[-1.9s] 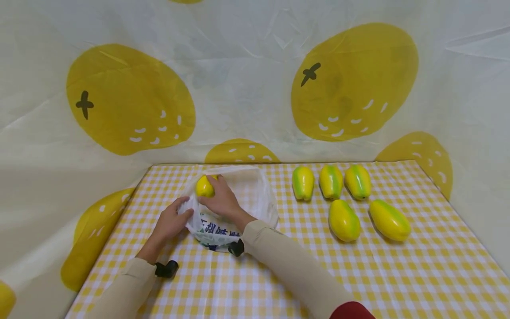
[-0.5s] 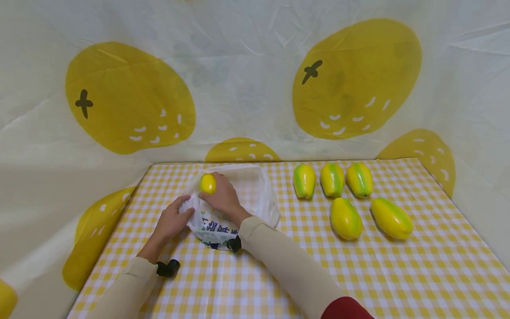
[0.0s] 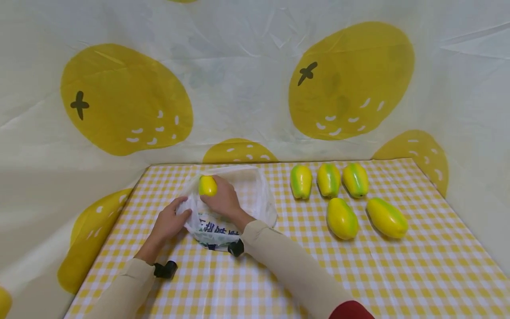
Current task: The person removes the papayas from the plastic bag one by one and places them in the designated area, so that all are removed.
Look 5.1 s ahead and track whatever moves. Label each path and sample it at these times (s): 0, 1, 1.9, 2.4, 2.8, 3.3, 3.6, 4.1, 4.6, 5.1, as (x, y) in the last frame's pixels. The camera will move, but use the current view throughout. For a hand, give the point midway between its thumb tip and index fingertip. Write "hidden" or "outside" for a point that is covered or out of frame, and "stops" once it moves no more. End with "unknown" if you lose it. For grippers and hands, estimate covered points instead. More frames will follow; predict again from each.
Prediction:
yellow-green papaya: (209, 187) (213, 185) (223, 184) (229, 184) (237, 186) (247, 186) (254, 187) (266, 190) (275, 193) (283, 194)
right hand: (211, 186) (214, 185) (225, 184) (232, 183) (239, 185) (250, 186) (258, 187) (271, 190) (281, 193) (289, 194)

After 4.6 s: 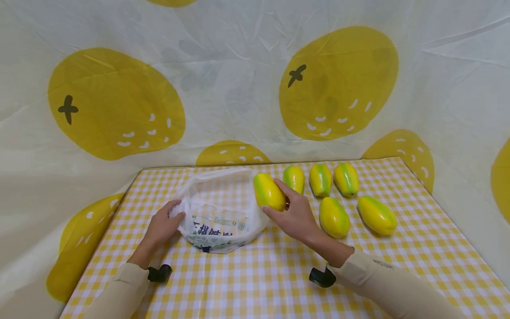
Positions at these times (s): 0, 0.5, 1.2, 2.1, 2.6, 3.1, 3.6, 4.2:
yellow-green papaya: (269, 193) (277, 194) (287, 197) (294, 201) (296, 205) (298, 206) stops
right hand: (274, 193) (282, 194) (292, 197) (300, 201) (303, 204) (305, 205) stops

